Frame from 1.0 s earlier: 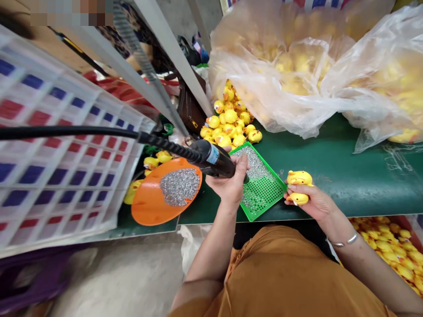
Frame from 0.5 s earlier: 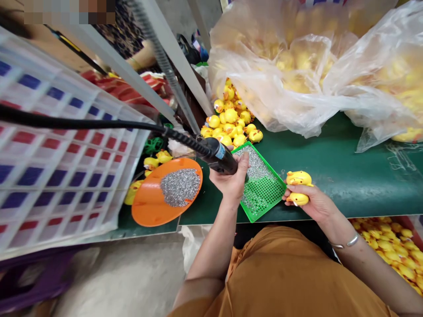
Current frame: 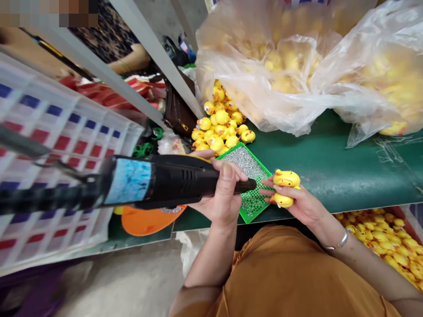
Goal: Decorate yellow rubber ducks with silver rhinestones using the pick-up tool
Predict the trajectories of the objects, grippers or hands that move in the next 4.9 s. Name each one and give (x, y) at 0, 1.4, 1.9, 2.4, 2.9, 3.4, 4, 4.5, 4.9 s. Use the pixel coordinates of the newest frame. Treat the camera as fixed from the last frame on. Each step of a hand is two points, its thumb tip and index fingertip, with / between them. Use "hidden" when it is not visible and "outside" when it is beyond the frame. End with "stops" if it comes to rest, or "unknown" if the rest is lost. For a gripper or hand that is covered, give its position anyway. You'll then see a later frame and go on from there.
black electric screwdriver-style tool with blue label: (173, 180) hidden hidden hidden (182, 161) (212, 159) (213, 158) (174, 177) (197, 174)
pair of yellow toy ducks: (286, 188) (297, 180) (297, 173) (297, 171) (297, 165) (294, 173) (293, 174) (283, 183) (291, 182)
right hand: (274, 188)/(272, 178) (286, 176)/(286, 176) (284, 173)/(283, 170) (284, 171)/(286, 170) (287, 158)/(292, 158) (282, 172)/(286, 167) (281, 173)/(285, 168) (271, 184)/(268, 176) (279, 180)/(276, 177)

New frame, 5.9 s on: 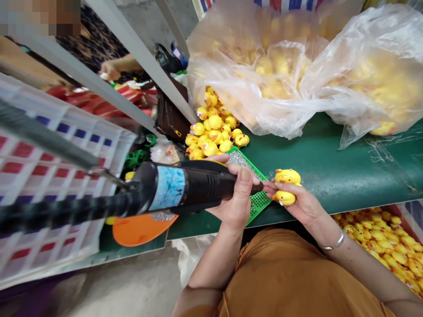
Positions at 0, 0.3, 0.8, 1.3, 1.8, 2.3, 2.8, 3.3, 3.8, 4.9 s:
black electric screwdriver-style tool with blue label: (193, 186) hidden (199, 193) (215, 179) (218, 196) (106, 185) (153, 176) (216, 146) (230, 155) (239, 165)
pair of yellow toy ducks: (287, 187) (284, 187) (285, 188) (283, 188) (280, 188) (400, 239) hidden hidden hidden hidden
pair of yellow toy ducks: (240, 138) (240, 138) (240, 138) (240, 138) (240, 138) (240, 138) (237, 134) (271, 152) (273, 149) (296, 177)
left hand: (248, 166)/(228, 159) (250, 187)/(219, 161) (281, 171)/(261, 153) (291, 159)/(263, 153) (287, 172)/(252, 166) (203, 158)/(175, 151) (206, 159)/(186, 156) (248, 147)/(233, 144) (268, 160)/(255, 146) (269, 165)/(255, 160)
right hand: (274, 185)/(272, 180) (272, 186)/(272, 185) (271, 189)/(271, 187) (270, 192)/(268, 189) (271, 193)/(265, 188) (403, 240)/(389, 209) (236, 144)/(240, 133) (280, 168)/(280, 145) (283, 163)/(284, 145) (288, 174)/(286, 171)

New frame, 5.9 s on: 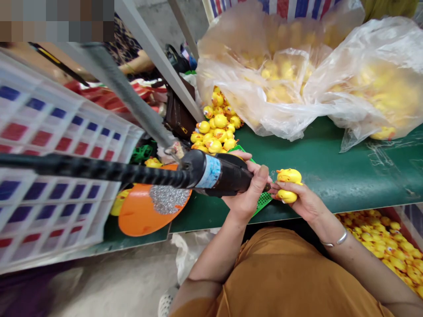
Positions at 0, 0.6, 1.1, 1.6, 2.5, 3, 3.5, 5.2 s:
black electric screwdriver-style tool with blue label: (221, 173) (231, 161) (105, 216) (167, 205) (207, 172) (171, 168) (220, 166) (225, 182)
pair of yellow toy ducks: (288, 186) (231, 216) (253, 195) (267, 189) (273, 185) (280, 174) (273, 175) (285, 169)
left hand: (266, 169)/(249, 159) (266, 160)/(250, 156) (210, 173)/(194, 163) (257, 184)/(232, 163) (269, 157)/(250, 152) (234, 155)/(214, 151) (247, 165)/(233, 160) (279, 166)/(261, 159)
right hand: (277, 183)/(276, 178) (273, 183)/(273, 174) (269, 186)/(272, 183) (268, 190)/(268, 187) (265, 187)/(262, 184) (277, 171)/(279, 166) (274, 173)/(277, 172) (269, 172)/(269, 171)

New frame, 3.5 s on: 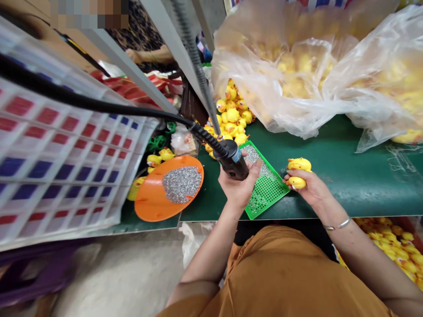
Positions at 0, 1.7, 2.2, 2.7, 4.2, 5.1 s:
black electric screwdriver-style tool with blue label: (233, 160) (242, 176) (217, 166) (183, 152) (260, 152) (237, 167)
pair of yellow toy ducks: (298, 173) (296, 171) (294, 165) hidden hidden hidden
pair of yellow toy ducks: (241, 138) (241, 138) (241, 138) (241, 138) (314, 154) (291, 189)
left hand: (261, 160)/(246, 155) (300, 164)/(279, 155) unknown

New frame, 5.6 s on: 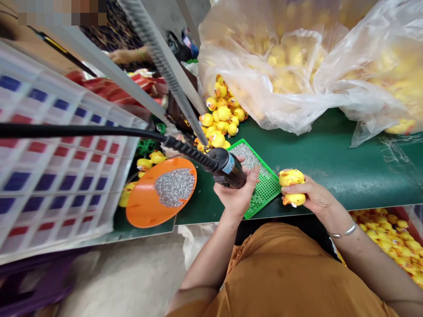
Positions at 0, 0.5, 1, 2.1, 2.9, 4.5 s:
black electric screwdriver-style tool with blue label: (229, 168) (225, 171) (228, 172) (202, 194) (223, 162) (233, 171)
pair of yellow toy ducks: (292, 187) (290, 188) (288, 190) (288, 189) (289, 187) (295, 173)
left hand: (258, 166)/(244, 161) (256, 166)/(242, 163) (257, 167)/(243, 163) (292, 166)/(272, 156) (285, 150)/(263, 145) (265, 170)/(251, 164)
right hand: (281, 191)/(280, 176) (278, 189)/(278, 175) (276, 192)/(277, 178) (273, 191)/(277, 179) (274, 187)/(276, 180) (282, 173)/(285, 170)

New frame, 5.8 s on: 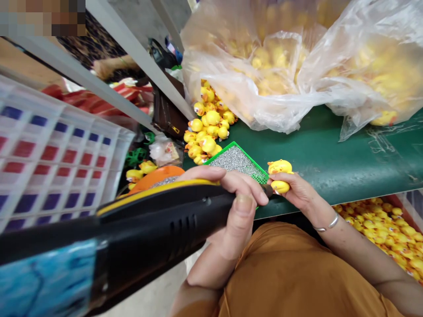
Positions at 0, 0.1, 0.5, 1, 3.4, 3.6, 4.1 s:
black electric screwdriver-style tool with blue label: hidden hidden (169, 225) (187, 215) (222, 152) (220, 153) (202, 159)
pair of yellow toy ducks: hidden hidden hidden hidden (371, 115) (375, 117) (325, 147)
right hand: (268, 175)/(270, 175) (268, 175)/(270, 175) (267, 179)/(269, 176) (266, 177)/(269, 176) (346, 115)/(349, 114) (361, 108)/(373, 113) (316, 147)/(321, 141)

